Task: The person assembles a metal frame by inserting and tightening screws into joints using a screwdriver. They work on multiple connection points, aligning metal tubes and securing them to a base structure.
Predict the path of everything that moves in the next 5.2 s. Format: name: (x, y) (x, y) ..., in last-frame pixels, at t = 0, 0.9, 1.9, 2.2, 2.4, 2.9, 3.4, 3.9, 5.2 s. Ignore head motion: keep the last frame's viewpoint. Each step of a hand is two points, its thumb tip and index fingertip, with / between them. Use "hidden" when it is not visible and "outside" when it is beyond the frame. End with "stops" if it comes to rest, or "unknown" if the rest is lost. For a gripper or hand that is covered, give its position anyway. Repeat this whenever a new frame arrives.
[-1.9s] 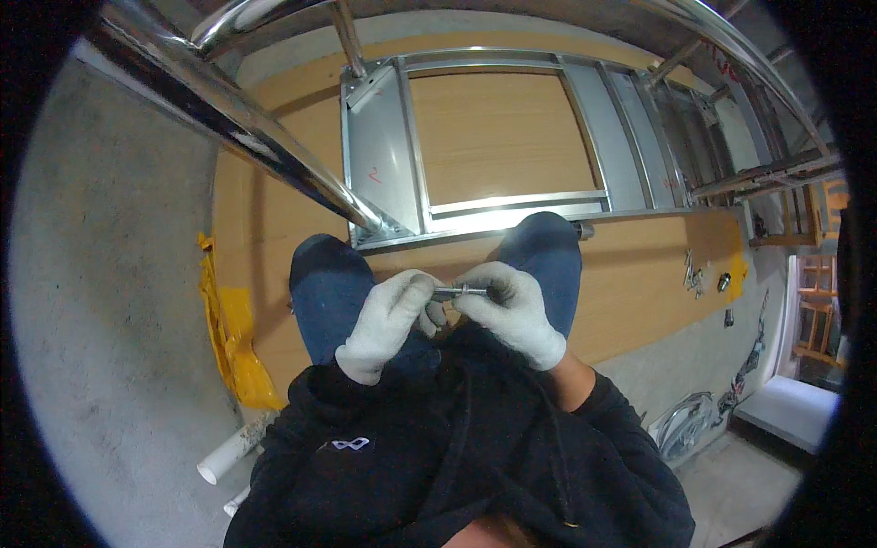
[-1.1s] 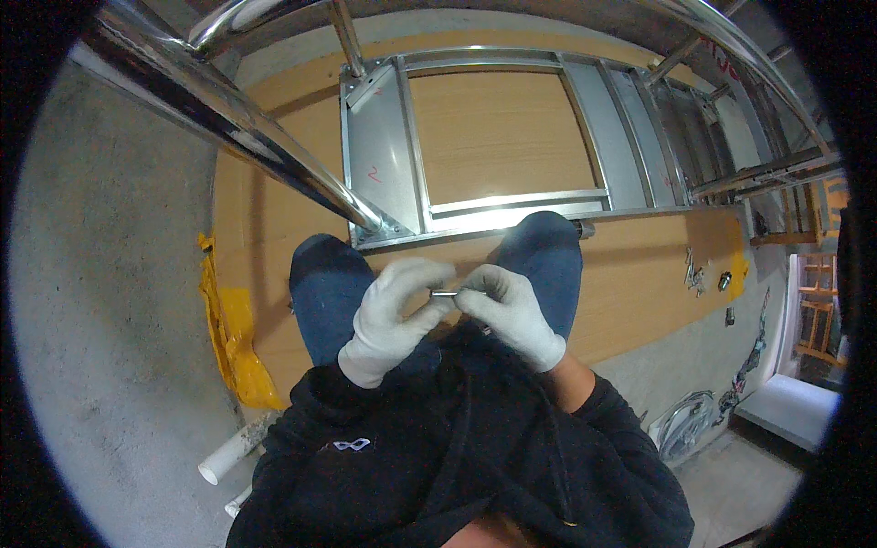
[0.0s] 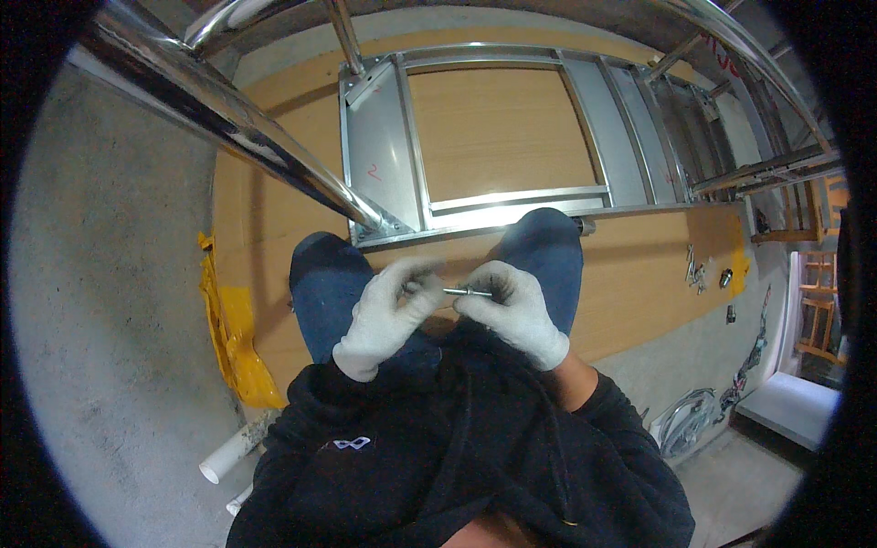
long steel bolt: hidden hidden hidden hidden hidden hidden hidden (458, 268) (461, 288)
left hand: (438, 290)/(438, 274) (446, 302)/(445, 283) (447, 306)/(452, 282) (444, 301)/(449, 295) (447, 301)/(452, 282) (446, 307)/(449, 295) (445, 309)/(452, 291) (446, 293)/(442, 278) (436, 294)/(431, 297)
right hand: (458, 302)/(463, 293) (458, 300)/(462, 298) (460, 304)/(465, 298) (459, 303)/(465, 295) (461, 302)/(466, 297) (461, 297)/(463, 300) (455, 312)/(462, 300) (458, 293)/(459, 270) (450, 286)/(447, 290)

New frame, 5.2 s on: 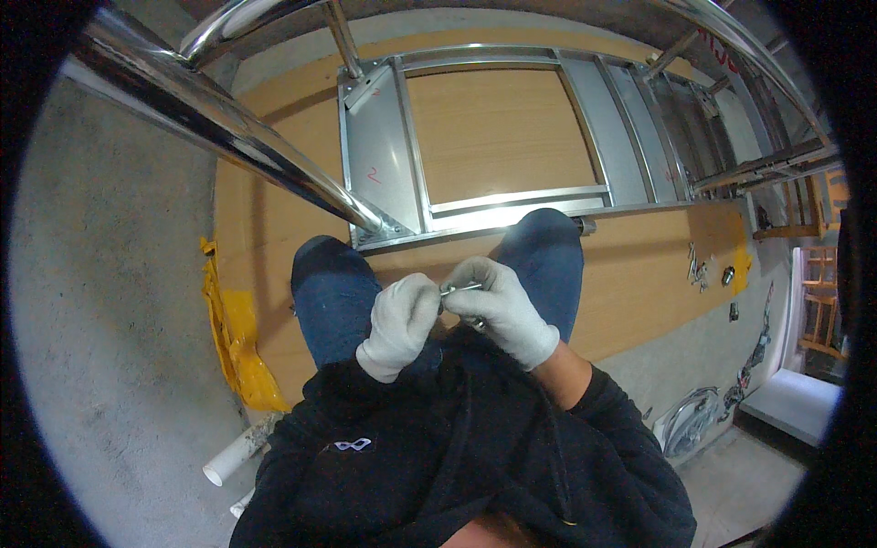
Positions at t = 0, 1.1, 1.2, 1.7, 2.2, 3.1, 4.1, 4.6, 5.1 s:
long steel bolt: (460, 289) (453, 296) (444, 299) (441, 301) (447, 298) (438, 287) (422, 266) stops
small ratchet wrench: (476, 323) (484, 329) (481, 329) (481, 329) (479, 330) (474, 311) (462, 291) stops
left hand: (436, 296)/(431, 299) (425, 296)/(420, 297) (424, 295)/(419, 296) (427, 296)/(421, 299) (424, 293)/(418, 299) (423, 279)/(420, 276) (403, 257)/(396, 261) (403, 250)/(391, 261) (404, 246)/(394, 254)
right hand: (449, 287)/(447, 292) (449, 304)/(446, 300) (452, 310)/(447, 305) (451, 309)/(448, 305) (450, 293)/(440, 301) (444, 277)/(441, 295) (437, 253)/(428, 272) (434, 275)/(421, 264) (435, 259)/(422, 267)

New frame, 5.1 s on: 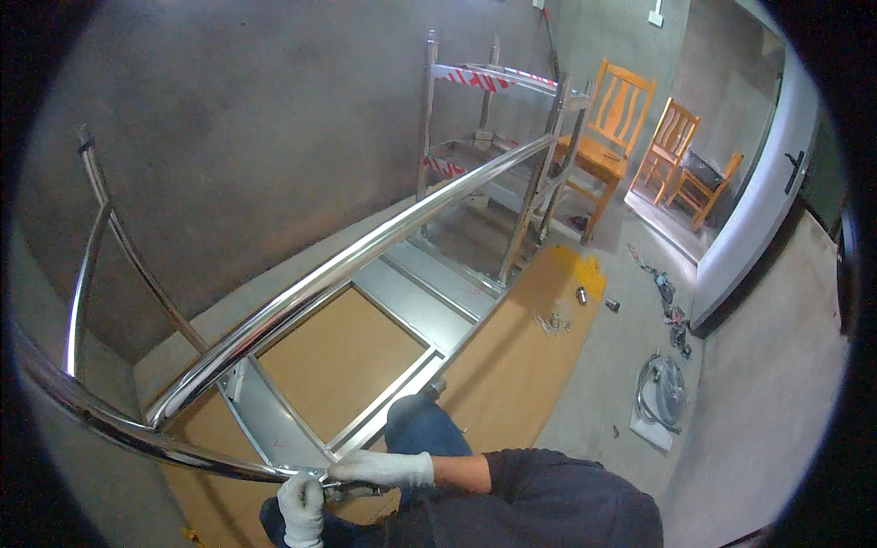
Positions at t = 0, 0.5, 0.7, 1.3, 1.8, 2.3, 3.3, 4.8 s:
right hand: (331, 481)/(333, 488) (333, 492)/(332, 490) (334, 485)/(340, 493) (330, 490)/(332, 490) (333, 492)/(338, 494) (329, 492)/(320, 483) (329, 495)/(324, 492) (323, 500)/(317, 490)

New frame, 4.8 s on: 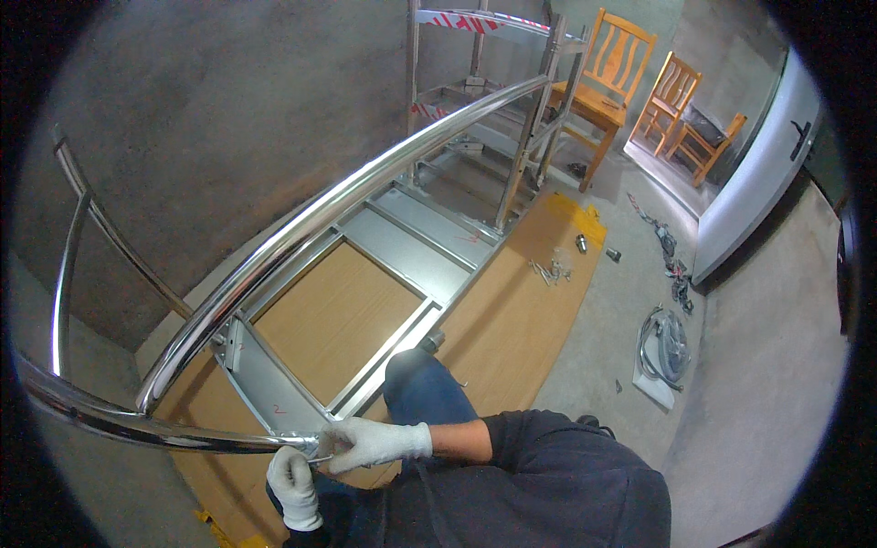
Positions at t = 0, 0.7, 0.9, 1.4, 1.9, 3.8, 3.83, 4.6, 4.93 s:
long steel bolt: (321, 460) (317, 461) (317, 456) (315, 457) (316, 454) (312, 455) (315, 454) (306, 451) (303, 453)
left hand: (297, 455)/(300, 466) (301, 454)/(304, 465) (296, 453)/(301, 462) (297, 453)/(301, 460) (299, 452)/(303, 460) (291, 453)/(299, 463) (291, 454)/(298, 463) (285, 451)/(291, 457) (278, 453)/(286, 458)
right hand: (322, 468)/(317, 457) (323, 458)/(326, 469) (325, 456)/(320, 456) (329, 462)/(321, 463) (325, 456)/(327, 460) (326, 462)/(326, 457) (326, 462)/(325, 456) (318, 450)/(323, 455) (314, 456)/(319, 462)

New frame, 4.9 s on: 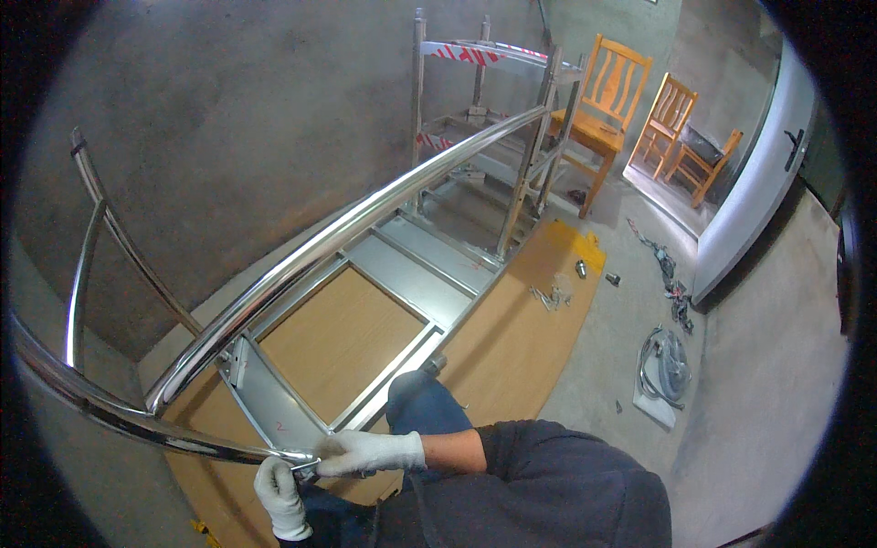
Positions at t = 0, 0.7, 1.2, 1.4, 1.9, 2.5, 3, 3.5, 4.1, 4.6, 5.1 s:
long steel bolt: hidden hidden hidden hidden hidden hidden (338, 414) (307, 440) (330, 421) (339, 458) (324, 508)
long steel bolt: (306, 466) (300, 468) (306, 473) (307, 473) (277, 466) (300, 452) (292, 453) (285, 453) (287, 513) (290, 543) (290, 543)
small ratchet wrench: (356, 474) (355, 475) (355, 479) (357, 472) (361, 458) (366, 442) (351, 444) (333, 447) (348, 425) hidden hidden
left hand: (281, 465)/(289, 470) (279, 466)/(286, 475) (285, 468)/(292, 478) (283, 470)/(291, 478) (257, 470)/(274, 472) (306, 465)/(313, 458) (290, 470)/(304, 466) (293, 468)/(306, 463) (249, 485)/(261, 478) (266, 532)/(278, 531) (351, 501)/(340, 484)
right hand: (317, 468)/(322, 474) (315, 468)/(317, 475) (319, 470)/(324, 476) (317, 475)/(322, 475) (324, 459)/(324, 450) (349, 426)/(345, 427) (349, 402)/(331, 398) (312, 427)/(304, 423) (333, 405)/(330, 410) (336, 439)/(337, 445) (328, 501)/(319, 498)

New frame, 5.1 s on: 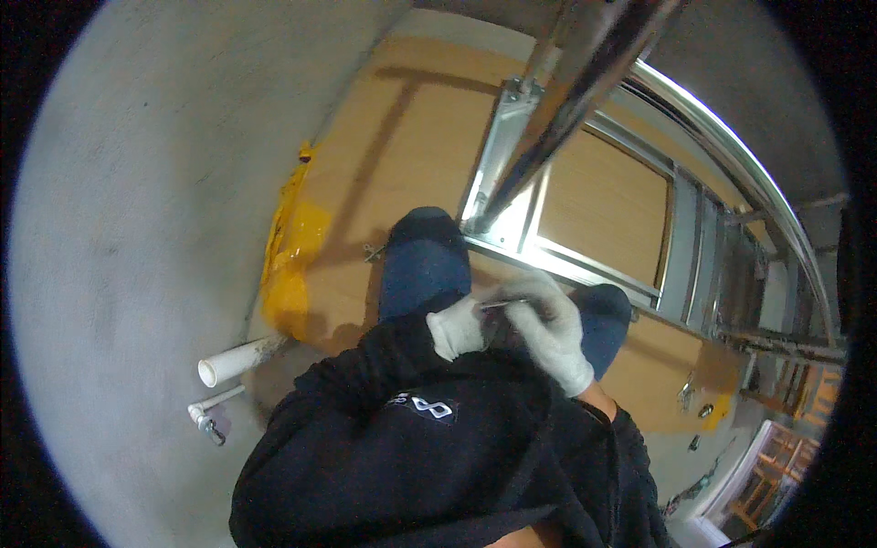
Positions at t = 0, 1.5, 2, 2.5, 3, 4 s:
long steel bolt: (502, 304) (559, 285) (525, 290) hidden hidden (547, 222)
curved metal washer: hidden (512, 279) (512, 271) (519, 274) (527, 277) (551, 233)
left hand: (517, 325)/(529, 302) (503, 267)/(521, 250) (504, 268)/(514, 229) (518, 287)/(542, 258) (513, 274)/(529, 248) (539, 261)/(540, 222)
right hand: (516, 307)/(511, 293) (564, 300)/(561, 283) (535, 306)/(535, 285) (522, 299)/(532, 277) (526, 292)/(530, 264) (543, 244)/(559, 233)

